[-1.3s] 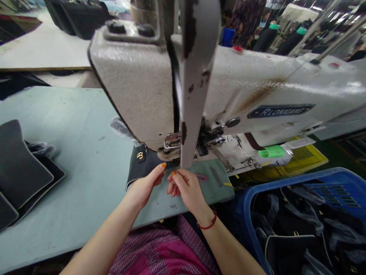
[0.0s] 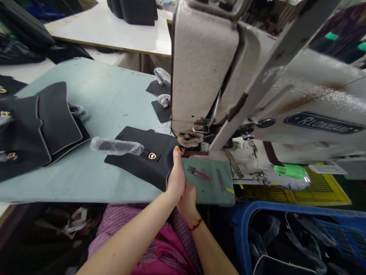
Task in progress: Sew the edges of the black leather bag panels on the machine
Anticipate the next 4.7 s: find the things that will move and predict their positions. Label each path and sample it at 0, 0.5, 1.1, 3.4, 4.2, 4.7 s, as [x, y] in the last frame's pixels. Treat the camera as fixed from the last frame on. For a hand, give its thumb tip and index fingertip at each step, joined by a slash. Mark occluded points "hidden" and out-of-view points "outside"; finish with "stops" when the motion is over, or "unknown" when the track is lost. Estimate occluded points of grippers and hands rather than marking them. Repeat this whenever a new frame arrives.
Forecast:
black leather bag panel with wrapped handle: hidden [145, 156] [134, 166] [128, 147] [125, 148] [123, 147]
right hand: [176, 188]/[174, 191] [175, 148]/[179, 166] [178, 151]/[185, 167] [180, 146]/[172, 158] [179, 173]/[173, 182] [175, 180]/[174, 190]

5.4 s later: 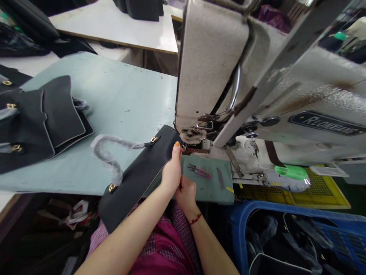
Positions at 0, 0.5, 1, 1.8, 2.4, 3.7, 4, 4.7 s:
black leather bag panel with wrapped handle: [139, 176] [134, 176] [151, 194] [154, 198] [174, 192] [167, 186] [159, 187] [134, 188]
left hand: [179, 146]/[183, 157] [159, 130]/[164, 126] unknown
right hand: [176, 180]/[174, 185] [176, 152]/[168, 162] [175, 149]/[177, 163] [176, 153]/[178, 167] [180, 152]/[186, 166] unknown

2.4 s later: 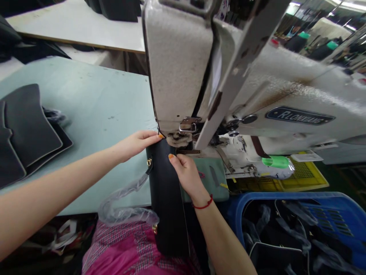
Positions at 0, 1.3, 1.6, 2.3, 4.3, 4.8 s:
black leather bag panel with wrapped handle: [168, 197] [160, 192] [151, 194] [124, 200] [113, 175] [113, 172]
left hand: [162, 136]/[165, 139] [158, 150]/[165, 148] unknown

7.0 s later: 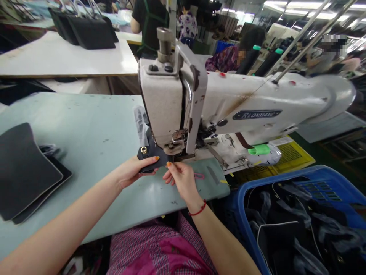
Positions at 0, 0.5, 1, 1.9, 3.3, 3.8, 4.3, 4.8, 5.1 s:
black leather bag panel with wrapped handle: [151, 151] [149, 153] [148, 153] [137, 152] [140, 175] [140, 175] [140, 175] [140, 175] [128, 172]
black leather bag panel with wrapped handle: hidden hidden hidden hidden [148, 122] [94, 103] [95, 85] hidden hidden
pink thread snips: [199, 176] [199, 176] [199, 176] [199, 176] [190, 183] [156, 164] [147, 167] [189, 175] [197, 172]
left hand: [160, 160]/[159, 158] [159, 159]/[158, 159] [158, 155]/[158, 157] [161, 162]/[161, 165] [154, 115]/[153, 113] [133, 115]/[139, 118] [138, 104]/[145, 112] [143, 181]/[158, 167] [143, 210]/[140, 190]
right hand: [168, 162]/[166, 174] [168, 159]/[164, 174] [167, 157]/[159, 170] [167, 158]/[167, 174] [188, 187]/[186, 184] [159, 167]/[159, 172] [152, 170]/[152, 176] [192, 177]/[191, 170] [172, 169]/[171, 177]

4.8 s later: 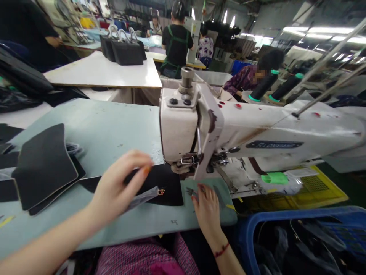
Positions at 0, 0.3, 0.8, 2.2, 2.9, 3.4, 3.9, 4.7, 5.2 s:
black leather bag panel with wrapped handle: [146, 186] [133, 180] [128, 195] [133, 191] [130, 190] [122, 183] [126, 185] [137, 182] [138, 182]
pink thread snips: [193, 193] [202, 192] stops
left hand: [146, 197]/[163, 186] [141, 225]/[142, 203] [154, 198]/[158, 189] [152, 182]/[156, 176] [151, 181]/[154, 176] [152, 185]/[157, 177] [153, 180]/[154, 178] [152, 167]/[140, 173] [169, 182]/[166, 193]
right hand: [196, 196]/[195, 188] [177, 186]/[174, 193] [176, 185]/[181, 200] [177, 196]/[172, 210] [174, 197]/[170, 211] [174, 198]/[174, 213] [174, 192]/[176, 208] [173, 175]/[175, 190] [173, 175]/[175, 190]

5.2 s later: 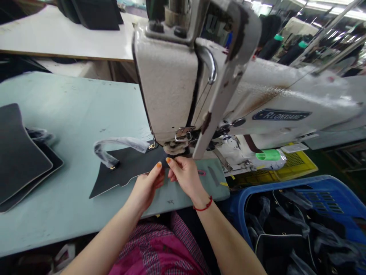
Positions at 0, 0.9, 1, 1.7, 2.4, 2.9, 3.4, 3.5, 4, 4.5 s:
black leather bag panel with wrapped handle: [129, 168] [127, 168] [127, 168] [124, 164] [126, 179] [137, 193] [140, 201] [141, 208] [171, 201] [167, 217]
left hand: [163, 165]/[160, 176] [167, 162]/[159, 176] [167, 162]/[159, 176] [167, 155]/[157, 165] [167, 152]/[163, 165] [170, 171]/[175, 179] [161, 145]/[163, 138] [165, 154]/[168, 144] [159, 151]/[161, 147] [159, 187]/[162, 180]
right hand: [166, 157]/[171, 173] [170, 162]/[171, 172] [171, 162]/[171, 172] [173, 187]/[170, 196] [174, 188]/[171, 197] [179, 176]/[174, 183] [162, 159]/[165, 176] [164, 160]/[169, 176] [171, 163]/[181, 175] [171, 196]/[171, 204]

